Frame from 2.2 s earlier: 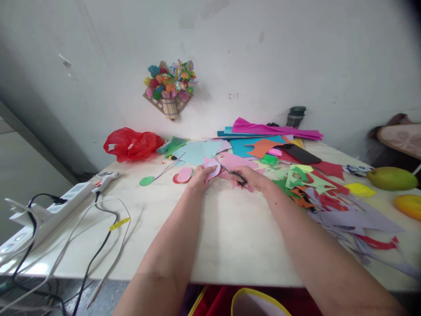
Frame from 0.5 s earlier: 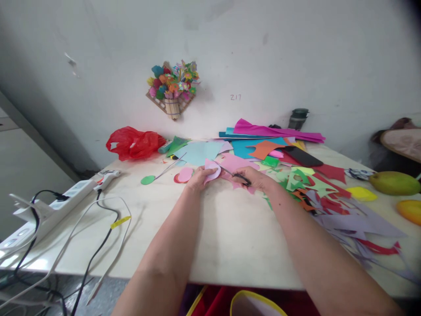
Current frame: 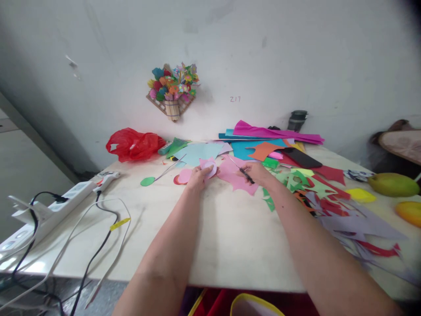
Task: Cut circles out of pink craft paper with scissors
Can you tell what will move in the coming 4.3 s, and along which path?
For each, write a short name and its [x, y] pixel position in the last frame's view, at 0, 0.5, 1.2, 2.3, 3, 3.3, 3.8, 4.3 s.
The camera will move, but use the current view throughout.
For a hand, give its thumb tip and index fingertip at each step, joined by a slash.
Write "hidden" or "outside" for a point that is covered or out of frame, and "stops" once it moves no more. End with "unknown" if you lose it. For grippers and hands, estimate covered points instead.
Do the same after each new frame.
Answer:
black-handled scissors: [242, 170] [237, 180] [235, 182] [235, 182] [236, 178] [238, 170] [236, 173] [233, 176]
lilac paper circle with pink paper piece: [210, 168] [216, 171] [223, 173] [218, 167] [215, 165] [212, 164] stops
left hand: [215, 166]/[214, 166] [222, 170]/[222, 171] [230, 175]/[228, 177] [223, 168]/[221, 167] [221, 166]/[219, 166] [217, 164]/[216, 165] stops
right hand: [233, 174]/[238, 174] [239, 186]/[240, 185] [231, 177]/[233, 177] [242, 182]/[243, 179] [236, 182]/[236, 178] [239, 176]/[237, 168] [227, 170]/[233, 179] [224, 179]/[233, 182]

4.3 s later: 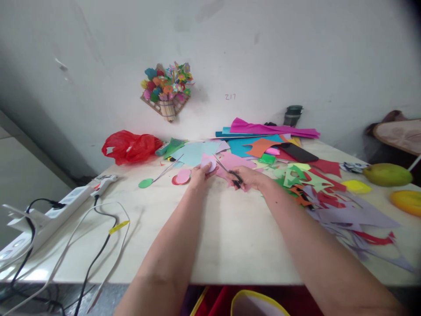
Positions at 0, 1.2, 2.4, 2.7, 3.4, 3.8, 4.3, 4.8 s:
left hand: [212, 163]/[212, 163] [216, 163]/[216, 163] [219, 166]/[217, 164] [220, 167]/[219, 165] stops

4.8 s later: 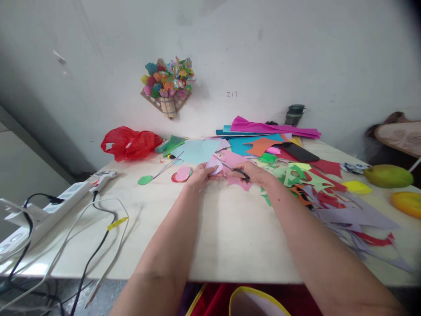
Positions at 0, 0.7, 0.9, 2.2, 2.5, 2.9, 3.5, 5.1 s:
black-handled scissors: [236, 170] [236, 171] [236, 171] [237, 172] [238, 173] [239, 174] [247, 165] [236, 157]
right hand: [226, 178]/[235, 177] [230, 179]/[236, 178] [229, 177]/[236, 178] [230, 179]/[235, 179] [233, 180]/[238, 180] [234, 180]/[237, 181] [242, 170]/[245, 170] [227, 162]/[232, 155]

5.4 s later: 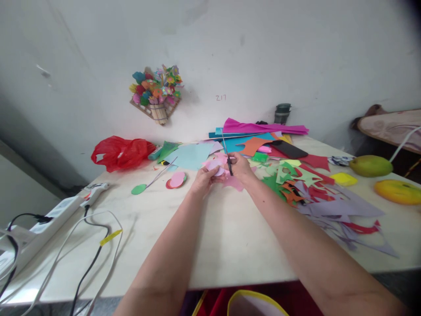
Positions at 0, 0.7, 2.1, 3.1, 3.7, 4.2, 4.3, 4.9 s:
black-handled scissors: [228, 159] [229, 163] [230, 176] [229, 174] stops
lilac paper circle with pink paper piece: [216, 167] [206, 165] [202, 167] [212, 169] stops
left hand: [221, 167]/[222, 169] [210, 164]/[211, 166] [206, 164]/[206, 164] [216, 169]/[216, 168] stops
right hand: [219, 163]/[224, 157] [221, 165]/[227, 168] [227, 181]/[236, 188] [221, 173]/[227, 182] [220, 173]/[228, 179] stops

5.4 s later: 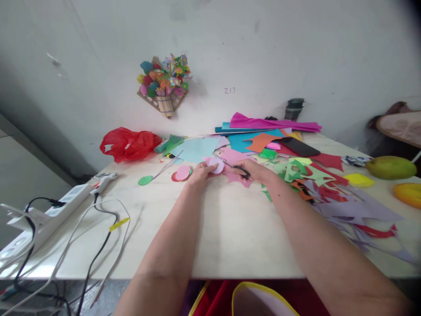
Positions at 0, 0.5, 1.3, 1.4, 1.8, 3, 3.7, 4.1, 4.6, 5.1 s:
black-handled scissors: [235, 168] [236, 169] [238, 165] [236, 166] [231, 168] [231, 168] [231, 168] [237, 159] [235, 162] [234, 157]
lilac paper circle with pink paper piece: [216, 165] [216, 166] [216, 166] [215, 165] [214, 162] [214, 162] [214, 162] [218, 166] [226, 173] [223, 168]
left hand: [221, 165]/[219, 165] [220, 168]/[218, 169] [221, 167]/[219, 168] [219, 165]/[219, 165] [218, 161]/[218, 161] [217, 161]/[218, 160] [217, 161]/[217, 159] [223, 166]/[223, 166] [231, 174]/[231, 177] [227, 168]/[228, 169]
right hand: [227, 170]/[236, 175] [229, 174]/[239, 175] [230, 169]/[238, 171] [228, 168]/[238, 173] [223, 172]/[231, 176] [222, 170]/[231, 173] [221, 172]/[230, 173] [229, 166]/[232, 162] [231, 169]/[229, 161] [230, 164]/[230, 156]

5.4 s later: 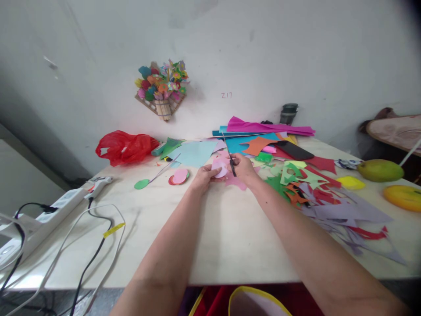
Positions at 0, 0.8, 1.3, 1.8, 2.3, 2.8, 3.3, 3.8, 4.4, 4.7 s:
black-handled scissors: [231, 160] [233, 166] [234, 173] stops
left hand: [223, 169]/[224, 169] [218, 168]/[219, 166] [216, 168]/[217, 166] stops
right hand: [226, 165]/[227, 159] [227, 171]/[231, 170] [228, 176]/[236, 179] [226, 175]/[235, 178] [224, 173]/[231, 179] [224, 173]/[232, 179] [223, 174]/[232, 179] stops

